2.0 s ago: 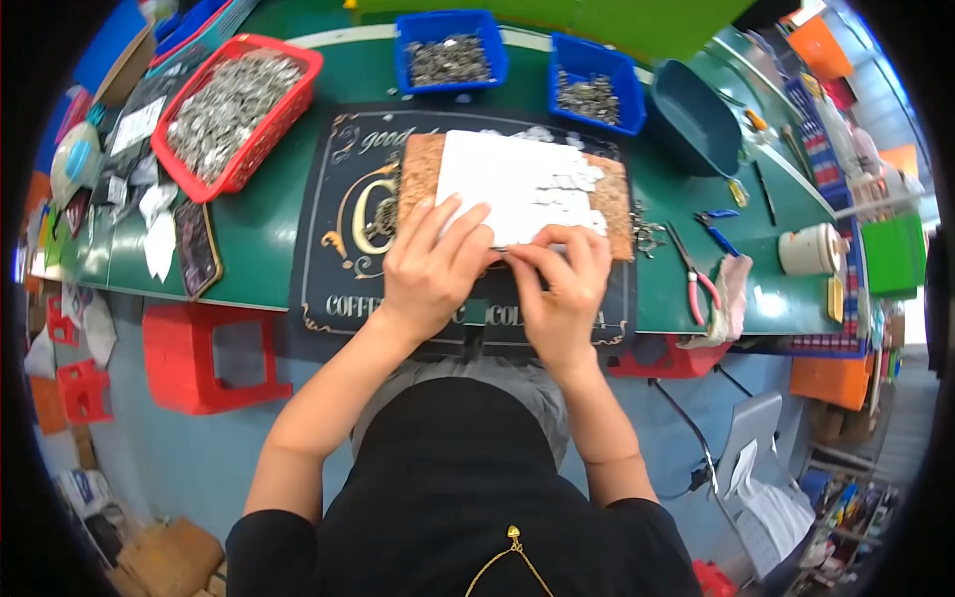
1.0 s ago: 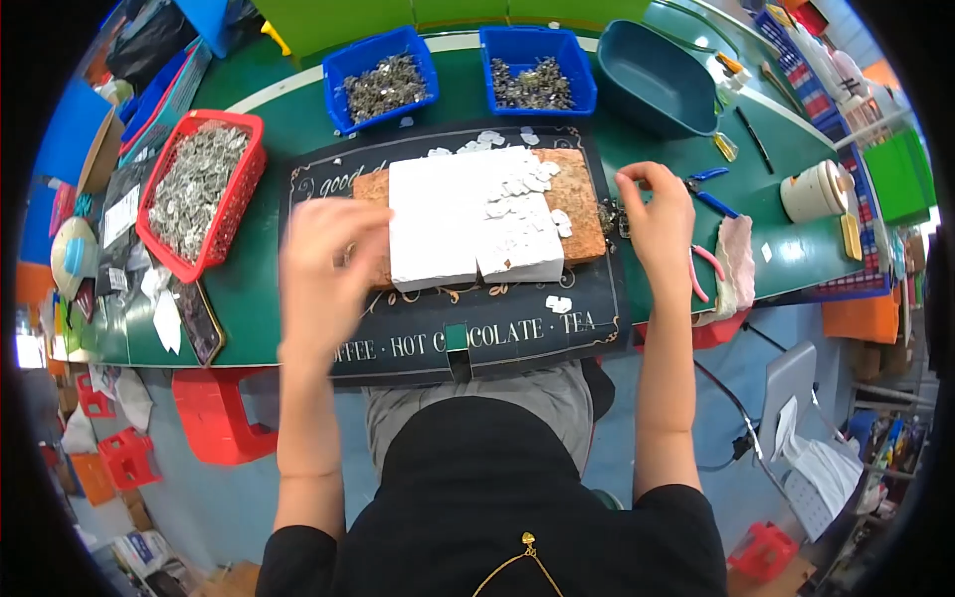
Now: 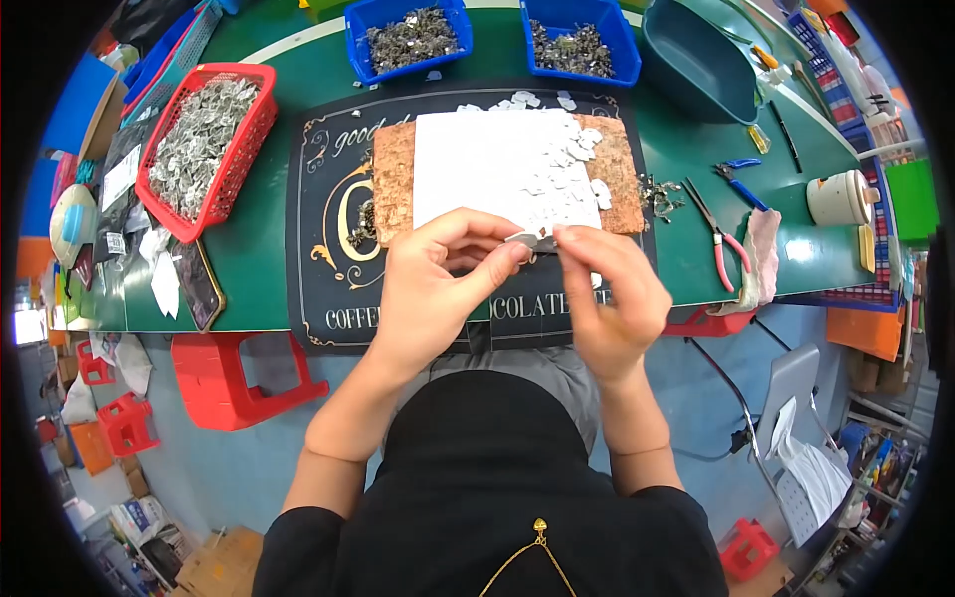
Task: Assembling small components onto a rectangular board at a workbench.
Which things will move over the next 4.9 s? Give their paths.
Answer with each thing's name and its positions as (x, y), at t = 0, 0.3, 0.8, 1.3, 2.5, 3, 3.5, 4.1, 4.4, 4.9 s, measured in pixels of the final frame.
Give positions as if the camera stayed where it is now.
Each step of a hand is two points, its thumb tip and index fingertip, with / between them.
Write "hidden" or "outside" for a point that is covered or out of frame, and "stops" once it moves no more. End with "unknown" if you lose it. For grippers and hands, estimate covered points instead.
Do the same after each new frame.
small flat white piece: (522, 239) (523, 242) (510, 263) (505, 286) (476, 244) (490, 247) (473, 259) (468, 263) (482, 264) (489, 244)
left hand: (516, 251)/(513, 230) (521, 260)/(524, 239) (500, 269)/(502, 250) (496, 292)/(499, 275) (448, 242)/(443, 213) (355, 165)/(352, 160) (453, 269)/(453, 262) (459, 271)/(448, 255) (469, 286)/(467, 258) (476, 253)/(476, 221)
right hand: (567, 247)/(567, 228) (544, 259)/(537, 235) (514, 285)/(521, 253) (498, 309)/(514, 284) (519, 241)/(517, 235) (493, 262)/(494, 240) (490, 269)/(487, 264) (480, 278)/(488, 266) (490, 278)/(498, 268) (511, 255)/(514, 245)

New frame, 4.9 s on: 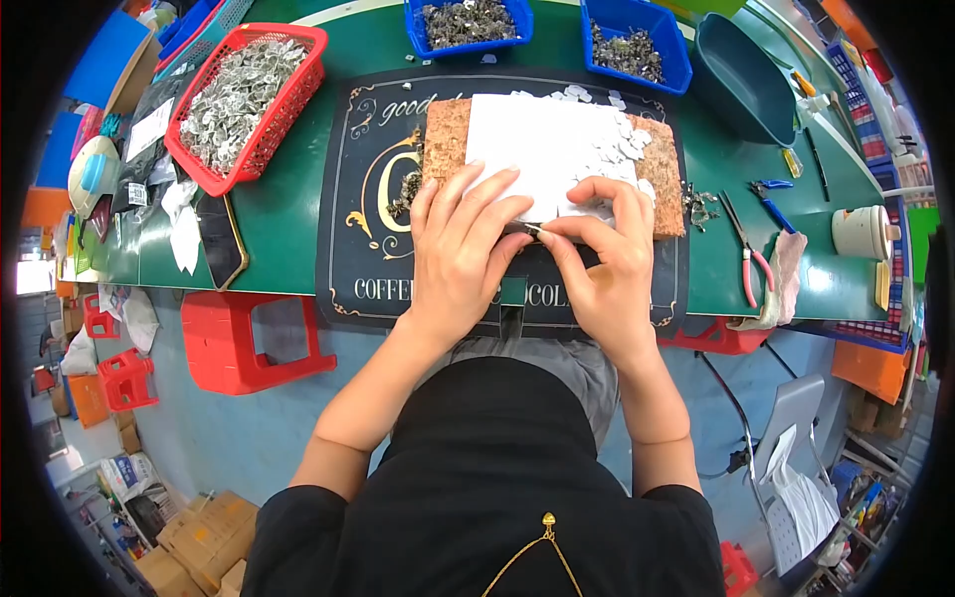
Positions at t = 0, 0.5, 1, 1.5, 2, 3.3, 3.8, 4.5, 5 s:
small flat white piece: hidden hidden hidden hidden hidden hidden (540, 392) (551, 327) (559, 264)
small metal clip: hidden hidden hidden hidden hidden (576, 213) (674, 219) (670, 304) (601, 285)
left hand: (517, 237)/(522, 205) (522, 236)/(524, 205) (523, 225)/(524, 198) (374, 162)/(362, 145) (370, 127)/(366, 108) (510, 166)/(513, 159) (474, 295)/(492, 278) (555, 367)/(558, 358) (539, 270)/(551, 240)
right hand: (553, 243)/(558, 233) (554, 240)/(561, 226) (558, 228)/(559, 214) (663, 229)/(672, 205) (695, 242)/(702, 233) (589, 214)/(586, 187) (677, 227)/(678, 194) (668, 307)/(676, 283) (600, 288)/(606, 270)

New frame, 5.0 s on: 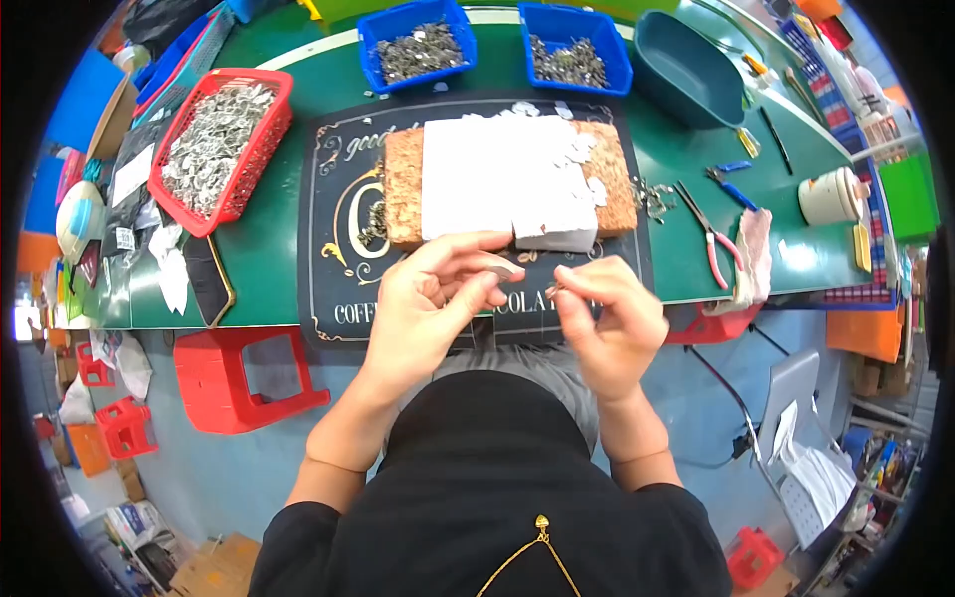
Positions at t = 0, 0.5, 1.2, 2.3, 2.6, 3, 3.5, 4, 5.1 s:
small flat white piece: (510, 270) (509, 251) (504, 258) (481, 255) (473, 243) (479, 248) (439, 275) (448, 254) (446, 254)
left hand: (498, 280)/(507, 251) (500, 278)/(513, 242) (491, 280)/(502, 243) (480, 266)/(468, 198) (483, 251)/(469, 194) (371, 184)/(376, 162) (372, 201)/(370, 193) (434, 272)/(406, 236) (436, 263)/(415, 236)
right hand: (557, 289)/(560, 272) (528, 264)/(528, 248) (522, 269)/(519, 252) (509, 255)/(507, 250) (506, 245)/(501, 241) (500, 261)/(501, 251) (461, 290)/(452, 271) (466, 265)/(463, 252) (462, 266)/(463, 254)

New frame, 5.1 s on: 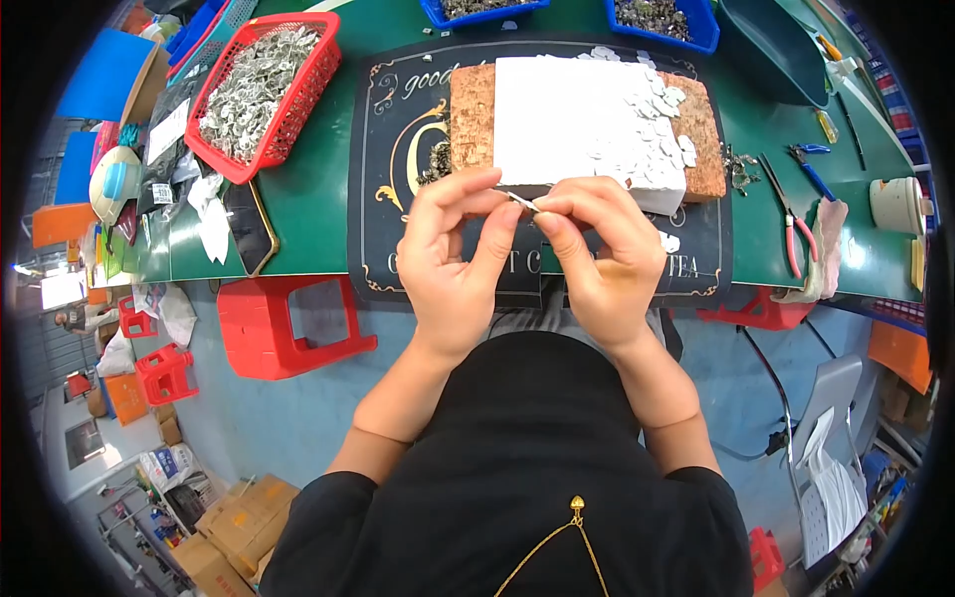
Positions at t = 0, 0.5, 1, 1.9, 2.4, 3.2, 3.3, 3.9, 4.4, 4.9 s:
pink-handled pliers: (789, 218) (789, 218) (789, 218) (789, 218) (789, 218) (722, 292) (685, 286) (653, 291) (788, 225) (795, 213)
small flat white piece: (524, 201) (534, 213) (547, 207) (561, 206) (552, 139) stops
small metal clip: hidden hidden hidden (525, 210) (491, 199) (599, 209) (601, 212) (579, 224) (494, 191) (515, 206)
left hand: (511, 210)/(488, 178) (526, 220)/(525, 196) (540, 213)/(535, 187) (520, 224)/(512, 200) (476, 208)/(483, 187) (585, 207)/(598, 191) (585, 212)/(599, 195) (570, 223)/(577, 210) (490, 204)/(493, 182) (506, 217)/(512, 194)
right hand: (540, 216)/(543, 203) (555, 223)/(561, 209) (566, 220)/(574, 200) (582, 220)/(582, 209) (591, 151)/(595, 136) (716, 301)/(713, 272) (675, 309)/(675, 283) (642, 305)/(642, 297) (774, 231)/(787, 218) (584, 165)/(581, 132)

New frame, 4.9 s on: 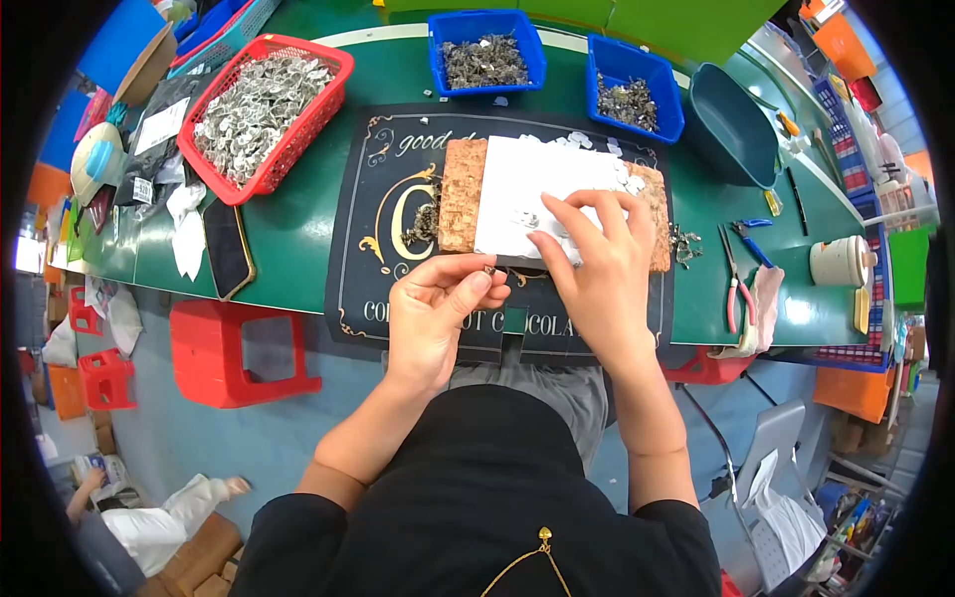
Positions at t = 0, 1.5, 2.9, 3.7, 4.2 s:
small flat white piece: (527, 219) (506, 276) (508, 290) (506, 258) (512, 257)
left hand: (481, 280)/(487, 259) (494, 277)/(495, 256) (496, 305)/(491, 280) (499, 272)/(502, 231) (503, 265)/(505, 235)
right hand: (551, 239)/(553, 211) (508, 292)/(515, 289) (517, 299)/(523, 289) (525, 267)/(525, 260) (528, 264)/(531, 257)

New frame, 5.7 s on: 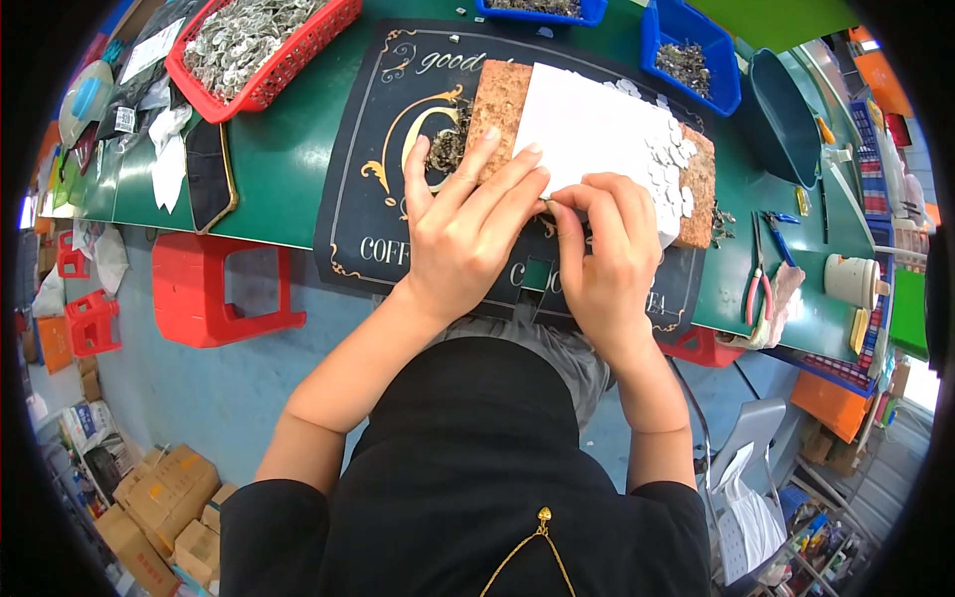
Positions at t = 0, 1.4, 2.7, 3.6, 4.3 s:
small flat white piece: hidden hidden (595, 230) (594, 255) (539, 260)
left hand: (535, 206)/(539, 179) (594, 191)/(597, 167) (569, 238)/(569, 214) (573, 260)/(580, 244) (526, 265)/(520, 249)
right hand: (565, 208)/(570, 199) (715, 265)/(722, 263) (597, 245)/(625, 198) (590, 267)/(628, 216) (546, 264)/(558, 257)

